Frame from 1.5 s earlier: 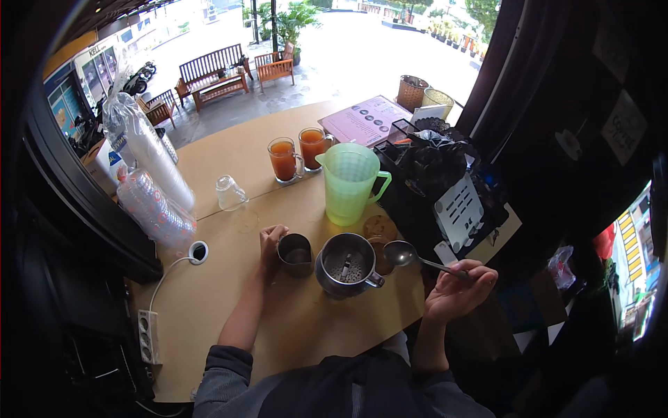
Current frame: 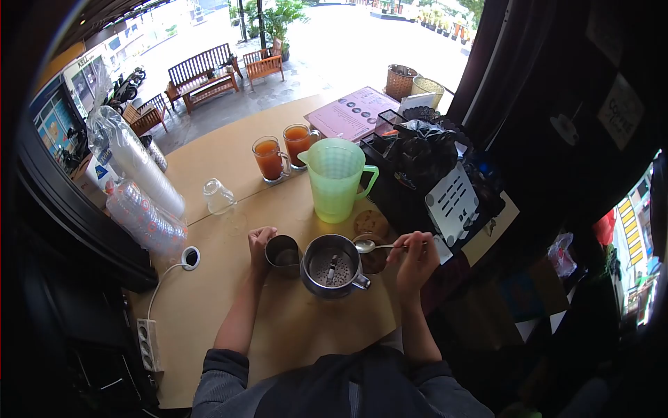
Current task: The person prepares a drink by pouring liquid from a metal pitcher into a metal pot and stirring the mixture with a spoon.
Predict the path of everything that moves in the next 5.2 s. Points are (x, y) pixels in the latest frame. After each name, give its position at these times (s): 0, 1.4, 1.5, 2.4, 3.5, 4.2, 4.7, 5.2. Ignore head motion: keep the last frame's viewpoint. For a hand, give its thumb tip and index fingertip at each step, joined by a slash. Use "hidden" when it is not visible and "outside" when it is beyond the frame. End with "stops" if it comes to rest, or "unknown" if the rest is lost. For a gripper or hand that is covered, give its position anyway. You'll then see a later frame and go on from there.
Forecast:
small metal pitcher: (283, 255) (301, 236) (302, 235) (311, 238) (307, 242) (306, 243) (310, 242) (312, 243)
metal spoon: (384, 247) (371, 267) (371, 266) (355, 256) (357, 272) (355, 277) (357, 275) (356, 271)
left hand: (272, 227)/(270, 242) (292, 183)/(282, 209) (295, 186)/(280, 213) (307, 202)/(295, 214) (313, 208)/(303, 215) (312, 202)/(296, 213) (319, 206)/(309, 212) (319, 208)/(308, 213)
right hand: (411, 233)/(403, 244) (469, 268)/(429, 261) (468, 264)/(428, 259) (440, 277)/(405, 260) (406, 333)/(387, 296) (422, 322)/(387, 296) (431, 317)/(389, 293) (440, 302)/(393, 285)

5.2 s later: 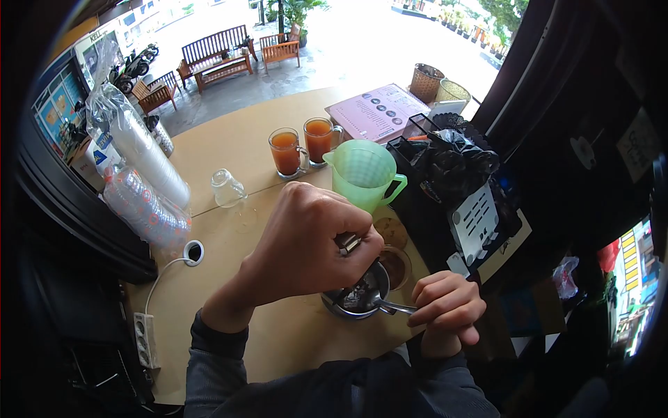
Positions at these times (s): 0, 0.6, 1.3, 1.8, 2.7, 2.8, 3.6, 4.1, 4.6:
small metal pitcher: (350, 276) (352, 276) (353, 274) (310, 244) (298, 262) (297, 262) (298, 262) (298, 262) (293, 257)
metal spoon: (391, 305) (395, 293) (389, 289) (386, 295) (375, 277) (364, 275) (377, 279) (377, 275) (396, 283)
left hand: (361, 235)/(347, 241) (360, 235)/(347, 240) (362, 234)/(349, 239) (295, 185)/(286, 215) (302, 232)/(287, 244) (303, 232)/(287, 243) (301, 233)/(286, 243) (301, 232)/(286, 243) (282, 203)/(264, 232)
right hand: (475, 344)/(428, 322) (482, 331)/(433, 310) (469, 344)/(425, 313) (439, 373)/(414, 329) (467, 247)/(416, 274) (464, 242)/(415, 271) (451, 307)/(414, 290) (452, 299)/(414, 286) (509, 304)/(455, 291)

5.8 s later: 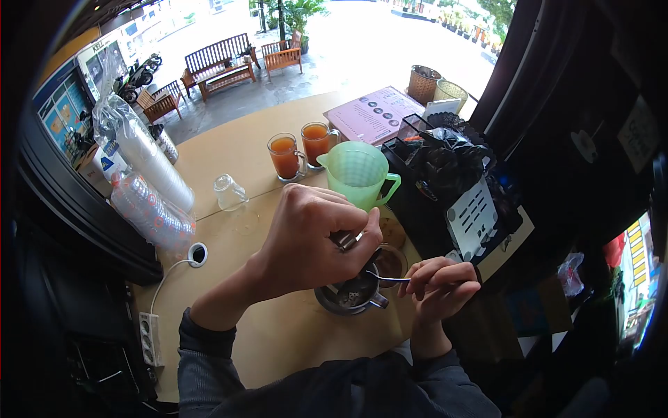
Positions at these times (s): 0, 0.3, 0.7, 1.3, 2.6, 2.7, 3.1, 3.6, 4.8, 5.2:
small metal pitcher: (344, 266) (351, 252) (342, 261) (326, 258) (329, 249) (328, 249) (342, 255) (323, 198) (305, 244) (307, 246)
metal spoon: (387, 279) (385, 280) (382, 282) (369, 286) (368, 294) (366, 279) (370, 289) (376, 296) (367, 290) (364, 295)
left hand: (373, 218)/(351, 238) (379, 222)/(359, 241) (346, 214)/(315, 242) (330, 207)/(306, 235) (355, 218)/(320, 246) (354, 220)/(319, 248) (369, 226)/(337, 251) (379, 241)/(337, 266) (305, 215)/(298, 227) (302, 217)/(295, 231)

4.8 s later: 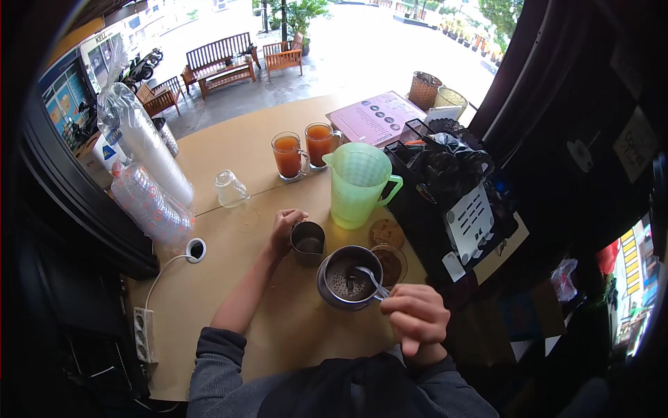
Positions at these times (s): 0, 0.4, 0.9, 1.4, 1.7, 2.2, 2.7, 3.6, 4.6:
metal spoon: (376, 283) (373, 289) (367, 285) (363, 284) (362, 283) (367, 282) (367, 287) (370, 293) (394, 275)
left hand: (307, 214)/(299, 225) (304, 215)/(297, 229) (305, 217)/(297, 231) (306, 217)/(297, 231) (306, 217)/(298, 230) (308, 215)/(299, 228) (344, 302)/(361, 232) (342, 306)/(363, 244) (350, 300)/(372, 242)
right hand: (403, 359)/(393, 313) (383, 359)/(385, 318) (397, 357)/(387, 312) (413, 348)/(388, 308) (426, 337)/(385, 307) (435, 337)/(392, 307) (423, 335)/(386, 306) (464, 321)/(409, 305) (477, 320)/(421, 305)

